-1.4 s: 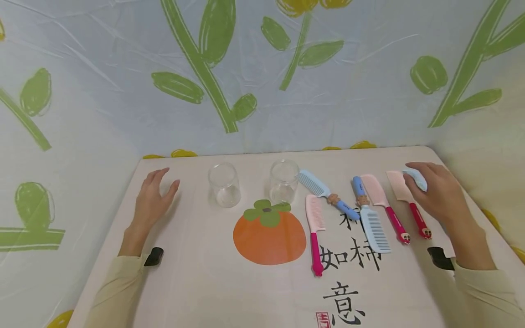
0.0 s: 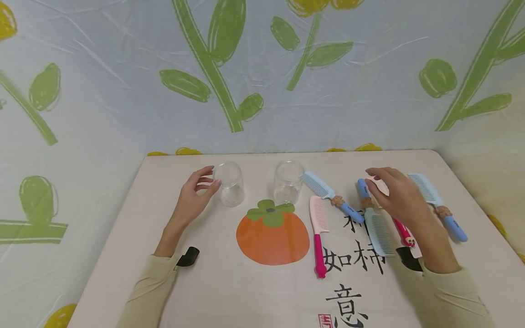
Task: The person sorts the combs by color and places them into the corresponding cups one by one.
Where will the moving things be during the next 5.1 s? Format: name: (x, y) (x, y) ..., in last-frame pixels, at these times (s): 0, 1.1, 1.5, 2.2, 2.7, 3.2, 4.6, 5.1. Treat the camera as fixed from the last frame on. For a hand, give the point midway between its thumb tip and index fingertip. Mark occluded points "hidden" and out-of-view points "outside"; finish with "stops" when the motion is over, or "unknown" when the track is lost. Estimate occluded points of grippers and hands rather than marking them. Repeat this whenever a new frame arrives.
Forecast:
light blue comb with bear handle: (332, 195) (332, 195) (332, 195) (332, 195) (332, 196) (332, 195) (338, 186) (332, 186)
right hand: (376, 179) (345, 193) (343, 196) (342, 199) (343, 198) (342, 198) (347, 185) (341, 186)

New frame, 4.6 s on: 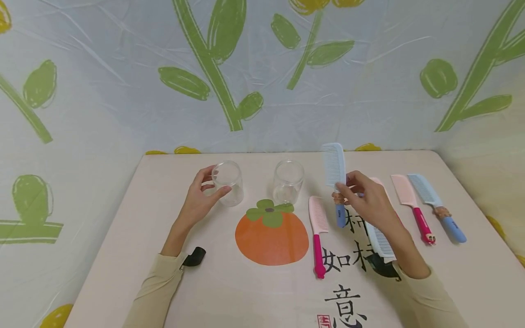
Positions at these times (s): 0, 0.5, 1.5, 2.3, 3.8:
light blue comb with bear handle: (338, 186) (331, 186) (312, 174) (287, 159) (236, 152)
right hand: (347, 185) (341, 186) (324, 176) (298, 162) (246, 155)

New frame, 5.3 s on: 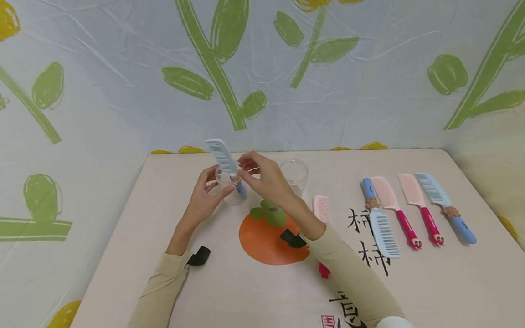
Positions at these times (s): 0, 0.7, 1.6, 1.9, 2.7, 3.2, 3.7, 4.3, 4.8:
light blue comb with bear handle: (377, 213) (377, 213) (377, 213) (377, 213) (377, 213) (377, 213) (372, 211) (364, 211) (359, 207)
right hand: (247, 167) (267, 177) (311, 181) (331, 182) (364, 191) (377, 199) (375, 205) (376, 207) (373, 210)

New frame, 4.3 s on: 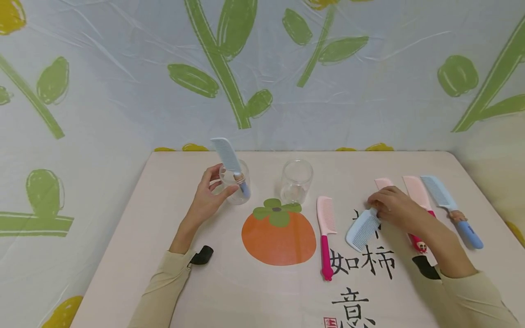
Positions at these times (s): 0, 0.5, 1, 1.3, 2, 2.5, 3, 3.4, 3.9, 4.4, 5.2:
light blue comb with bear handle: (372, 214) (368, 211) (363, 205) (358, 202) (337, 202) (316, 194) (295, 188) (276, 178) (259, 162) (247, 151) (225, 156)
right hand: (381, 210) (379, 212) (375, 209) (370, 208) (349, 209) (327, 201) (307, 197) (287, 187) (269, 171) (256, 159) (234, 162)

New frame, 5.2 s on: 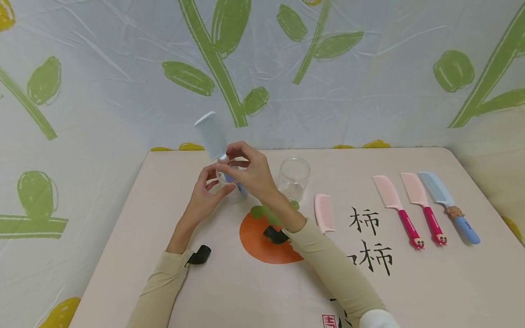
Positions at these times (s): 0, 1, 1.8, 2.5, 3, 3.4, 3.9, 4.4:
light blue comb with bear handle: (221, 155) (219, 167) (222, 165) (228, 168) stops
right hand: (230, 161) (231, 166) (232, 163) (245, 162) (250, 168) (256, 171) (275, 170) (303, 167)

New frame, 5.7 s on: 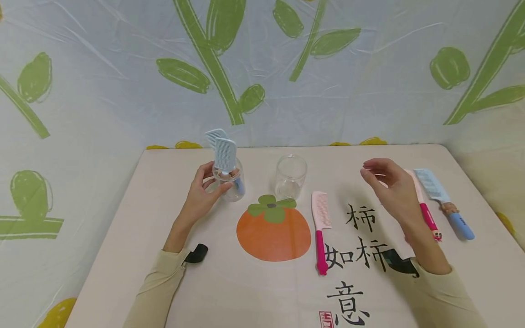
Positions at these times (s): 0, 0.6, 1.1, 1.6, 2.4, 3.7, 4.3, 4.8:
light blue comb with bear handle: (445, 200) (445, 200) (445, 200) (445, 200) (443, 196) (450, 189) (449, 176) (440, 167)
right hand: (373, 170) (406, 175) (432, 181) (449, 186) (456, 193) (461, 185) (465, 167) (460, 158)

